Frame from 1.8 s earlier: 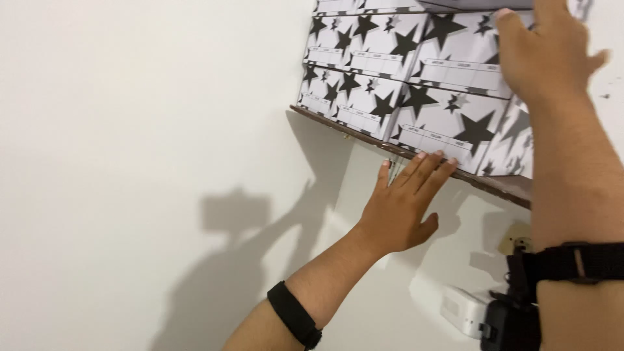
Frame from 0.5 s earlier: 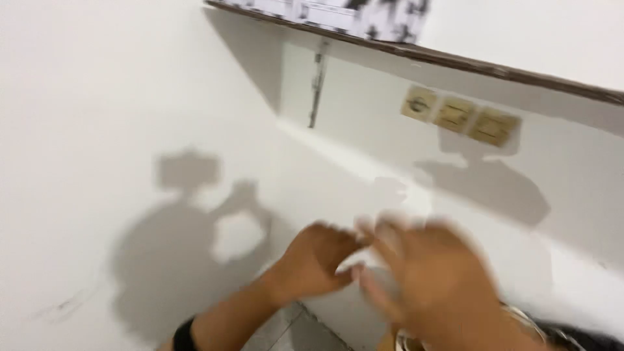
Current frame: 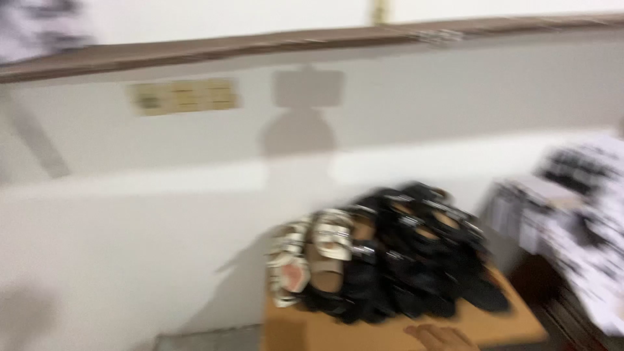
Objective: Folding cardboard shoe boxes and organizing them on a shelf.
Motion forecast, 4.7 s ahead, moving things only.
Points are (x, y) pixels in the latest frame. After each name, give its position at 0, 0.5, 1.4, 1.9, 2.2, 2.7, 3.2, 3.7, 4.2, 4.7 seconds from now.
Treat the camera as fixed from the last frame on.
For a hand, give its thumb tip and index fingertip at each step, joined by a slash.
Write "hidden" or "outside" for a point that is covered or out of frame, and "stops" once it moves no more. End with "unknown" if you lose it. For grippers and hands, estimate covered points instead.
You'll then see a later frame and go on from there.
foldable star-patterned shoe box blank: hidden (578, 272) (578, 272) (606, 274) outside outside outside outside outside outside
right hand: outside/(407, 340) outside outside outside outside outside outside outside outside outside

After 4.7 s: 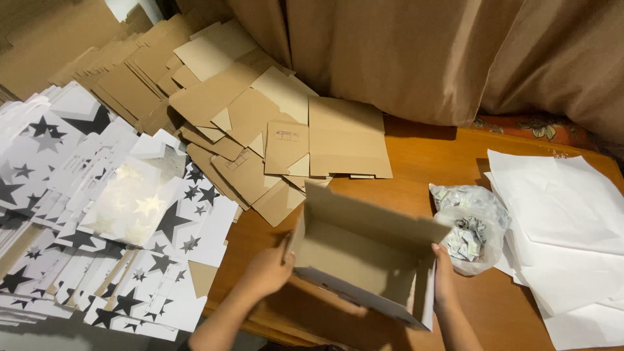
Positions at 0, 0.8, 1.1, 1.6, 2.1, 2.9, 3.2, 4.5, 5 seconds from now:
foldable star-patterned shoe box blank: (366, 258) (363, 258) (366, 263) (366, 273) (353, 273) (362, 272) (362, 271) (360, 283) (365, 280)
left hand: (296, 253)/(288, 263) (289, 257)/(294, 224) (293, 257)/(296, 226) (294, 259)/(291, 233) (288, 254)/(288, 252) (316, 279)/(316, 241) (315, 264)/(321, 250) (315, 314)/(321, 261) (315, 280)/(322, 257)
right hand: (436, 246)/(426, 239) (434, 263)/(430, 232) (436, 266)/(439, 237) (431, 263)/(414, 266) (410, 273)/(397, 248) (410, 268)/(392, 258) (412, 269)/(394, 258) (388, 285)/(398, 240) (413, 266)/(416, 243)

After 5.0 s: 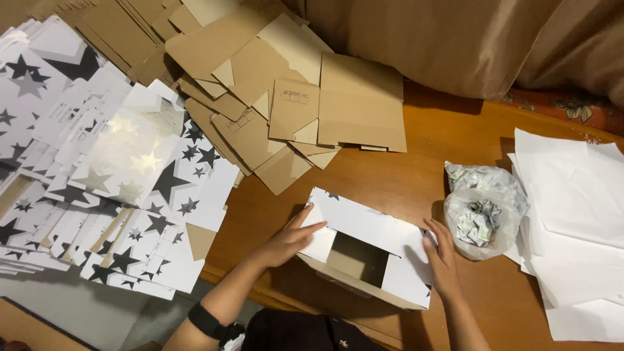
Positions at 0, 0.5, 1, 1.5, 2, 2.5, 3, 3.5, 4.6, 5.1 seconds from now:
foldable star-patterned shoe box blank: (366, 253) (368, 243) (366, 241) (364, 238) (362, 238) (368, 218) (404, 253) (369, 229) (387, 190) (381, 164)
left hand: (316, 249)/(325, 227) (313, 243)/(309, 215) (309, 258)/(319, 244) (316, 268)/(316, 237) (293, 219)/(290, 214) (342, 267)/(337, 207) (362, 301)/(370, 253) (366, 304)/(372, 287) (333, 217)/(333, 186) (319, 228)/(334, 202)
right hand: (416, 244)/(422, 222) (397, 294)/(407, 270) (403, 293)/(397, 278) (403, 289)/(400, 270) (410, 272)/(414, 250) (372, 283)/(370, 265) (500, 280)/(497, 258) (440, 250)/(444, 245) (425, 248)/(435, 222) (397, 237)/(399, 219)

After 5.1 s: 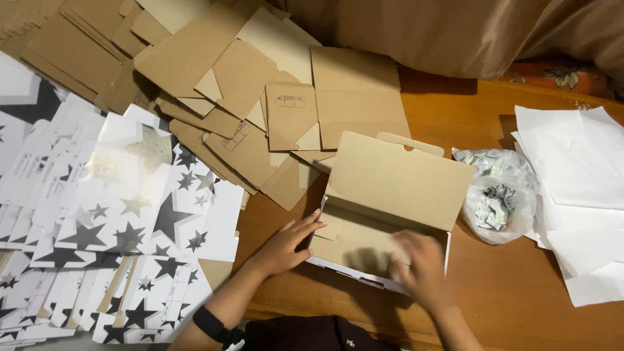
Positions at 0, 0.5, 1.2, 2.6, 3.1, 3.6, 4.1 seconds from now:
foldable star-patterned shoe box blank: (387, 219) (381, 236) (381, 232) (398, 202) (442, 191) stops
white tissue paper sheet: hidden hidden hidden (586, 200) (542, 218) (550, 248) (497, 331)
left hand: (311, 252)/(325, 222) (317, 270)/(322, 241) (313, 262)/(319, 237) (315, 273)/(316, 244) (322, 275)/(327, 245) (313, 291)/(315, 272) outside/(310, 333)
right hand: (395, 257)/(396, 239) (335, 287)/(325, 270) (324, 266)/(317, 256) (446, 242)/(450, 227) (494, 260)/(503, 251) (556, 279)/(568, 277) (523, 327)/(541, 324)

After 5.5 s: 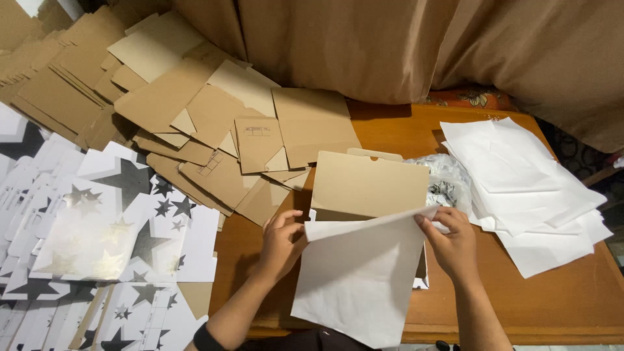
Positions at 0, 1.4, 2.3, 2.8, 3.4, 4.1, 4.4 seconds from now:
white tissue paper sheet: (359, 278) (372, 241) (361, 268) (358, 257) (361, 253) (359, 248) (358, 247)
small silica gel packet: hidden hidden hidden hidden (452, 219) (439, 219) hidden
left hand: (314, 235)/(305, 232) (371, 273)/(362, 266) (347, 297)/(346, 294) (354, 293)/(352, 290) (358, 292)/(346, 283) (355, 273)/(351, 271) (357, 273)/(351, 268)
right hand: (419, 220)/(421, 218) (414, 221)/(419, 222) (405, 253)/(411, 250) (412, 241)/(418, 236) (440, 220)/(454, 212) (439, 222)/(443, 212) (414, 253)/(395, 232)

